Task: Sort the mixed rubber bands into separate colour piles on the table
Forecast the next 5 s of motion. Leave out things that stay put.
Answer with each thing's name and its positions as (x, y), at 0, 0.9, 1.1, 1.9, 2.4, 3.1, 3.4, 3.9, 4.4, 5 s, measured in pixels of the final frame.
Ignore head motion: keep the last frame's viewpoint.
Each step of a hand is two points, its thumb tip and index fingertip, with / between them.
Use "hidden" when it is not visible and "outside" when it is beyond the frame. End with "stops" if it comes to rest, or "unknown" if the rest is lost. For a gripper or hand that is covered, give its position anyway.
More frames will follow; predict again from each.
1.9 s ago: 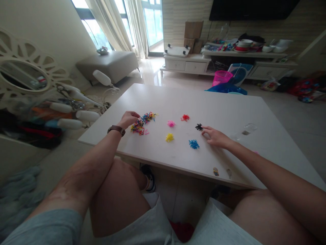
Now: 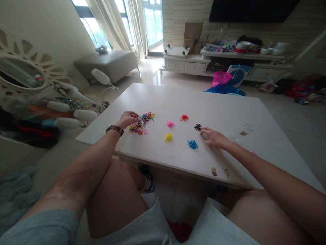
small bunch of rubber bands: (139, 118) (138, 117) (137, 118) (139, 119) (139, 119) (142, 118) (144, 118) (152, 119) (153, 119) (174, 126)
left hand: (142, 121)/(139, 118) (142, 118)/(139, 119) (140, 121)/(139, 119) (143, 122)/(140, 122) (142, 120)/(141, 120) (145, 119)/(143, 120) (147, 119)/(144, 119) (153, 121)/(155, 121) (154, 122)/(155, 122) (178, 126)/(176, 124)
right hand: (208, 141)/(201, 137) (208, 141)/(201, 137) (208, 141)/(201, 137) (208, 141)/(201, 137) (208, 141)/(201, 137) (207, 141)/(200, 137) (206, 140)/(200, 136) (205, 140)/(200, 136) (205, 139)/(200, 136) (197, 135)/(196, 135)

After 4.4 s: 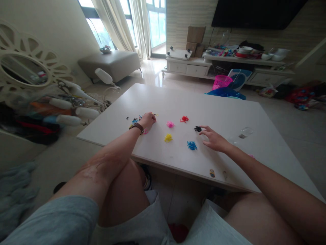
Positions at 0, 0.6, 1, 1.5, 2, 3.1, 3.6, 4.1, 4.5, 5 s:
small bunch of rubber bands: (154, 119) (175, 126) (190, 141) (191, 140) (190, 140) (167, 122) (168, 122) (187, 127) (190, 129) (191, 129)
left hand: (154, 122)/(155, 122) (178, 127)/(176, 125) (194, 147)/(192, 138) (193, 144)/(192, 136) (192, 144)/(190, 137) (172, 122)/(168, 120) (173, 123)/(169, 120) (191, 125)/(185, 125) (197, 128)/(189, 129) (198, 128)/(190, 128)
right hand: (204, 141)/(199, 137) (196, 136)/(195, 136) (191, 142)/(188, 142) (193, 142)/(191, 143) (192, 142)/(192, 142) (195, 142)/(194, 142) (197, 143)/(195, 142) (195, 141)/(190, 137) (194, 140)/(188, 135) (195, 139)/(189, 134)

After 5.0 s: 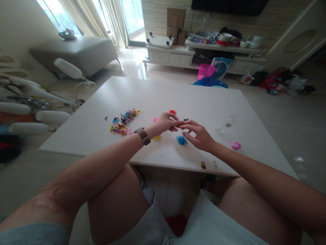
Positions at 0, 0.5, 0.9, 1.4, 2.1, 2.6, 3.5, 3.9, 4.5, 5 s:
small bunch of rubber bands: (179, 124) (180, 124) (188, 116) hidden hidden hidden hidden hidden hidden hidden
left hand: (186, 121)/(178, 122) (187, 120)/(179, 123) (182, 116)/(175, 120) (156, 110)/(155, 114) (120, 121)/(116, 118) (122, 122)/(120, 119) (122, 123)/(121, 118) (122, 123)/(123, 118) (125, 122)/(126, 118) (124, 120)/(124, 119)
right hand: (184, 133)/(177, 129) (184, 133)/(176, 127) (192, 123)/(187, 117) (194, 131)/(185, 123) (194, 129)/(188, 122) (192, 130)/(187, 124) (192, 131)/(187, 126) (191, 131)/(186, 126) (191, 132)/(187, 128) (191, 132)/(187, 129)

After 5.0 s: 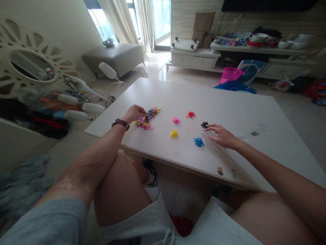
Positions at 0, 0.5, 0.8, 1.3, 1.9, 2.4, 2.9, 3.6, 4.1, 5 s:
small bunch of rubber bands: (145, 114) (143, 113) (141, 113) (142, 114) (148, 119) (151, 119) (155, 121) (198, 137) (199, 140) (175, 117)
left hand: (146, 116)/(146, 115) (144, 116)/(145, 114) (143, 117)/(142, 115) (145, 117)/(144, 115) (147, 122)/(148, 121) (150, 122)/(150, 121) (154, 124)/(154, 123) (198, 142)/(199, 131) (200, 146)/(203, 134) (177, 118)/(175, 115)
right hand: (209, 136)/(205, 132) (209, 136)/(205, 134) (208, 136)/(205, 135) (208, 136)/(204, 134) (209, 136)/(205, 134) (209, 136)/(205, 134) (208, 136)/(204, 134) (199, 140)/(197, 138) (201, 142)/(198, 144) (207, 134)/(205, 136)

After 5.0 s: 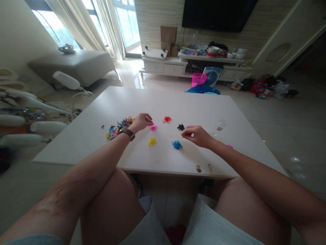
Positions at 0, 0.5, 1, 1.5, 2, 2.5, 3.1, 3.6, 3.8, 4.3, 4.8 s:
small bunch of rubber bands: (152, 124) (170, 128) (174, 131) (152, 138) (154, 136) (156, 137) hidden hidden hidden hidden hidden
black rubber band: (182, 135) (182, 134) (182, 133) (183, 135) (188, 131) (187, 127) hidden hidden hidden hidden hidden
left hand: (154, 125)/(152, 122) (172, 130)/(171, 129) (174, 133)/(174, 134) (153, 140)/(151, 139) (155, 137)/(154, 136) (157, 139)/(156, 138) (140, 121)/(140, 120) unknown
right hand: (183, 136)/(182, 138) (183, 135)/(181, 136) (183, 136)/(181, 136) (184, 136)/(183, 138) (187, 131)/(188, 132) (188, 127)/(187, 126) (191, 134)/(186, 132) stops

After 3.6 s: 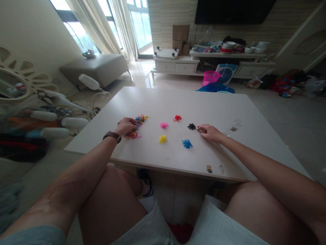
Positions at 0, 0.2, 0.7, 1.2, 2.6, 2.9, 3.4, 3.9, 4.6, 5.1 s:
small bunch of rubber bands: hidden hidden hidden (135, 120) (137, 123) (137, 123) (137, 123) (137, 123) (137, 121) (153, 122)

